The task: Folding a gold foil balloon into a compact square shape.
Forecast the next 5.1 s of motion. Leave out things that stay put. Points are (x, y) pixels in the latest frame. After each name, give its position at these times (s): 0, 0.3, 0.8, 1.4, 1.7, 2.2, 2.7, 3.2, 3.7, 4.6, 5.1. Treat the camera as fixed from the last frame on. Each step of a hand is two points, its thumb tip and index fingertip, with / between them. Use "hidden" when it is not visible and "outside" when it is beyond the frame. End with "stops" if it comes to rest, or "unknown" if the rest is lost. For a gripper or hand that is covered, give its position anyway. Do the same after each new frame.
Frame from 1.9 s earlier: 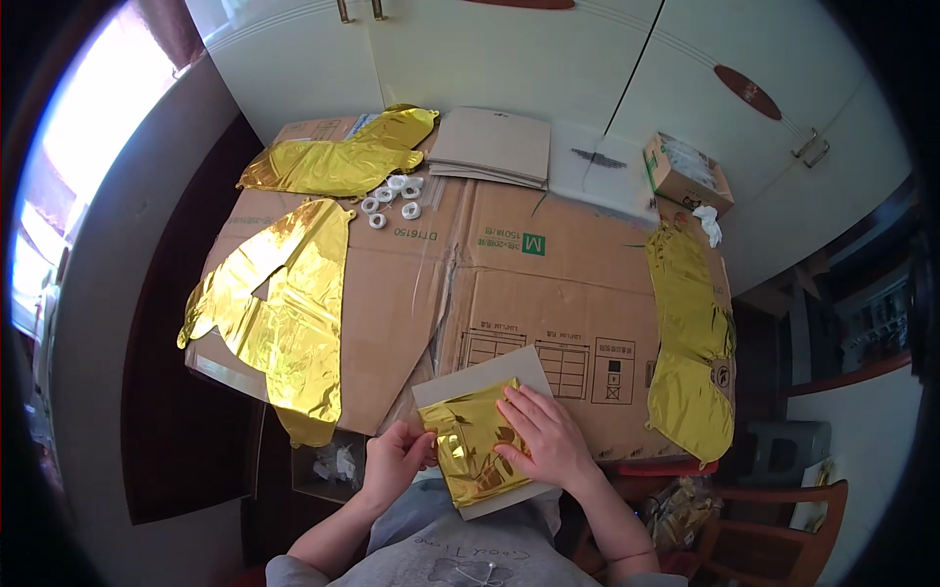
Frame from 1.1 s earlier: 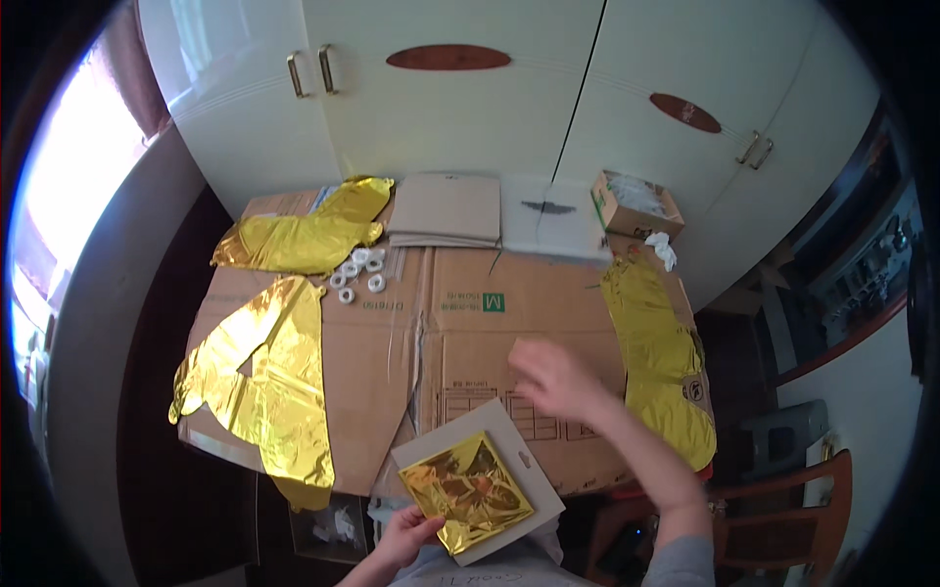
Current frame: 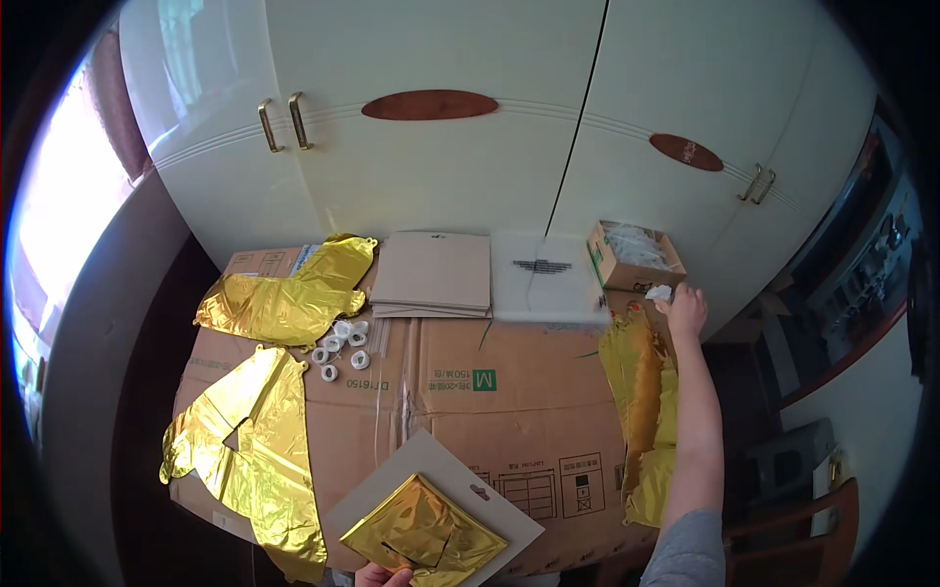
folded gold foil balloon: (423, 534) (431, 535) (424, 543) (398, 520) (402, 528) (444, 544) (445, 543) (443, 539) (440, 536) (431, 534) (440, 535)
grey cardboard backing card: (433, 518) (441, 517) (434, 525) (403, 505) (407, 514) (445, 531) (448, 530) (448, 528) stops
clear plastic bag with warning text: hidden (541, 275) (542, 297) (532, 427) (528, 435) (527, 445) (512, 456) (513, 454) (512, 455) (512, 454) (503, 456)
left hand: (407, 568)/(409, 567) (413, 567)/(416, 562) (402, 577)/(404, 565) (393, 562)/(394, 553) (398, 567)/(400, 558) (434, 579)/(436, 570) (438, 577)/(442, 567) (435, 575)/(439, 566) (431, 573)/(435, 565) (422, 568)/(425, 561) (432, 570)/(434, 561)
right hand: (664, 298)/(678, 296) (559, 321)/(561, 291) (568, 335)/(572, 333) (525, 482)/(523, 466) (524, 490)/(522, 482) (515, 490)/(518, 493) (500, 510)/(502, 514) (509, 517)/(509, 519) (521, 519)/(519, 521) (543, 526)/(543, 529) (524, 528)/(526, 529)

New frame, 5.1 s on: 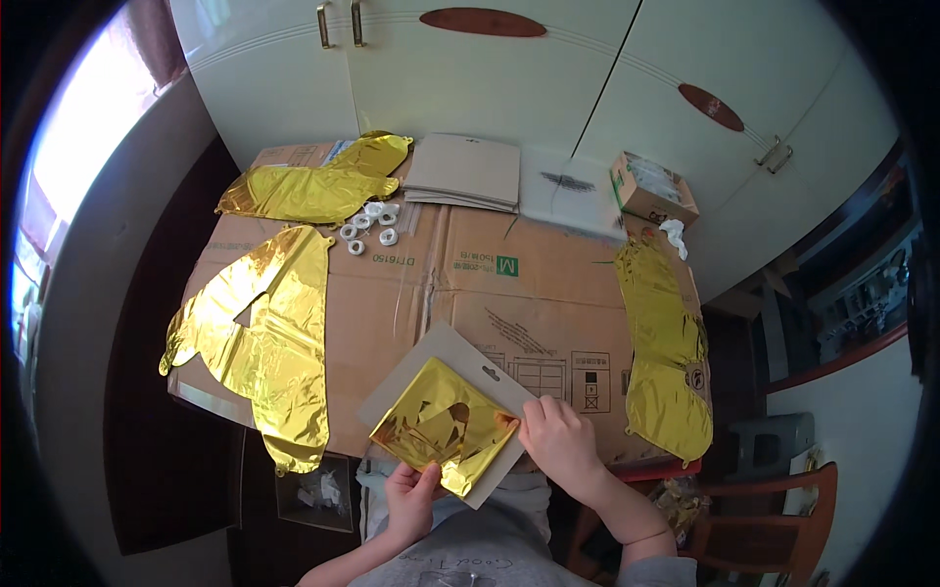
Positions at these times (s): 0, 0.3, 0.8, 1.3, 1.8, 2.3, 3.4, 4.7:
folded gold foil balloon: (445, 426) (448, 430) (444, 425) (451, 442) stops
clear plastic bag with warning text: (519, 340) (524, 346) (513, 348) (507, 361) (497, 373) stops
left hand: (433, 464)/(435, 455) (438, 468)/(441, 458) (439, 464)/(443, 455) (438, 477)/(443, 472) (391, 428)/(399, 412) (426, 391)/(438, 392) (405, 437)/(410, 422) (394, 410)/(399, 389)
right hand: (532, 420)/(534, 420) (511, 406)/(514, 407) (495, 420)/(498, 423) (470, 407)/(459, 387) (498, 475)/(493, 424) (511, 475)/(500, 431) (512, 464)/(499, 433) (509, 463)/(496, 435)

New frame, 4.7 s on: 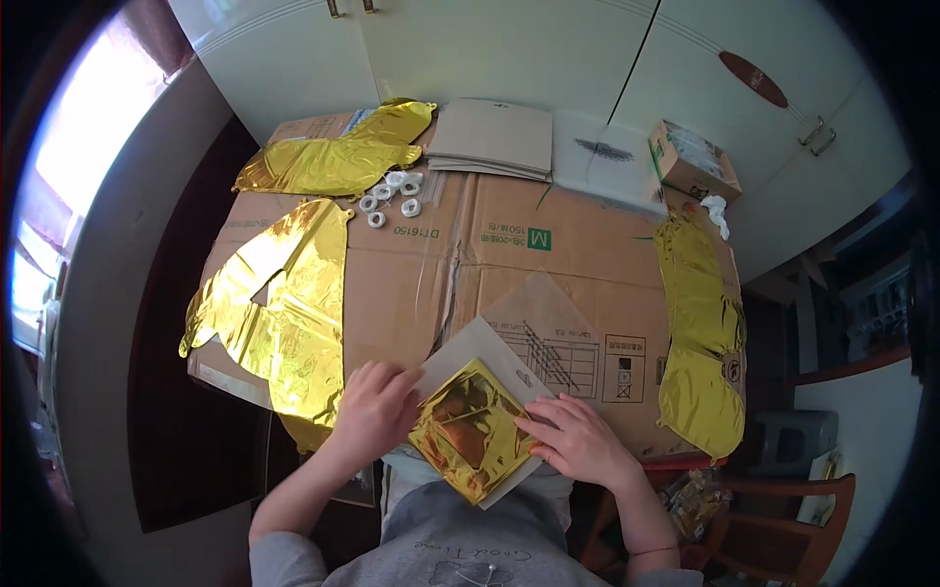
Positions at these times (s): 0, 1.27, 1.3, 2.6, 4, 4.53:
folded gold foil balloon: (476, 429) (475, 414) (474, 413) (488, 381) (489, 369) (489, 367)
grey cardboard backing card: (483, 412) (490, 401) (488, 401) (491, 370) (489, 362) (490, 359)
clear plastic bag with warning text: (526, 352) (526, 350) (525, 350) (494, 368) (490, 364) (488, 362)
left hand: (414, 393)/(419, 371) (457, 458)/(465, 457) (457, 458)/(465, 457) (475, 438)/(484, 443) (445, 460)/(446, 420) (439, 442)/(443, 414)
right hand: (533, 451)/(521, 422) (510, 409)/(511, 403) (510, 408)/(511, 403) (475, 450)/(475, 447) (489, 436)/(487, 405) (491, 435)/(484, 410)

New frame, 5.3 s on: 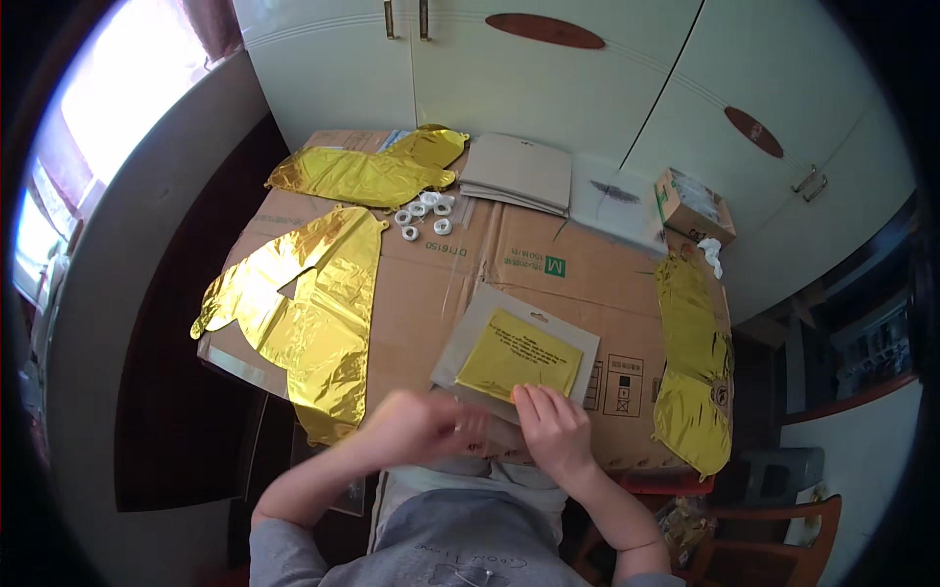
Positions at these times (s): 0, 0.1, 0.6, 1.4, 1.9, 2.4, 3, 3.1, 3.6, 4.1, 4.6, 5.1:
folded gold foil balloon: (519, 361) (528, 354) (553, 331) (535, 339) (534, 339) (534, 344) (532, 351) (533, 354) (527, 364) stops
grey cardboard backing card: (519, 355) (527, 348) (549, 330) (535, 336) (534, 335) (534, 339) (532, 347) (533, 350) (529, 359) stops
clear plastic bag with warning text: (517, 360) (525, 352) (550, 332) (533, 340) (532, 341) (531, 345) (529, 352) (530, 355) (526, 364) stops
small white ribbon roll: (410, 232) (410, 232) (425, 237) (519, 370) hidden hidden hidden hidden hidden hidden hidden hidden
clear plastic straw: hidden hidden hidden hidden hidden hidden hidden hidden hidden hidden (463, 253) (446, 415)
left hand: (473, 433)/(473, 418) (440, 324)/(441, 313) (427, 250)/(428, 242) (514, 428)/(518, 396) (537, 444)/(531, 385) (534, 452)/(527, 386) (520, 441)/(514, 393) (506, 455)/(501, 409) (437, 244)/(433, 243) (471, 222)/(465, 223) (452, 233)/(448, 236) (430, 437)/(412, 437)
right hand: (526, 409)/(523, 389) (539, 396)/(534, 380) (574, 364)/(568, 353) (546, 377)/(546, 376) (540, 386)/(543, 380) (540, 393)/(541, 385) (535, 404)/(533, 383) (534, 406)/(534, 397) (503, 389)/(511, 354) (469, 395)/(480, 351) (473, 399)/(490, 357) (483, 399)/(492, 391)

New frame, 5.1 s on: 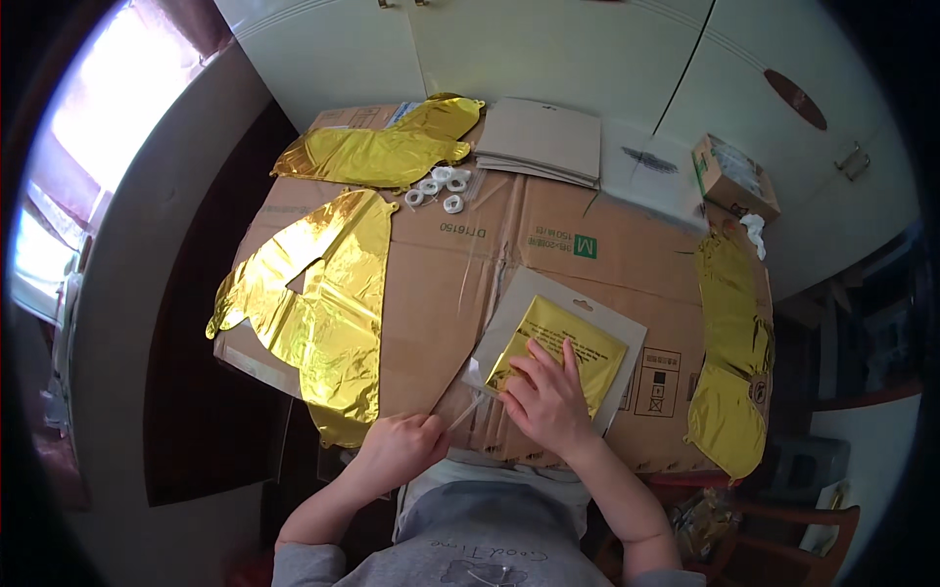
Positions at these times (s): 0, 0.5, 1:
clear plastic straw: (464, 414) (482, 382) (491, 365)
left hand: (447, 437)/(428, 437) (473, 400)/(459, 403) (467, 404)/(483, 387)

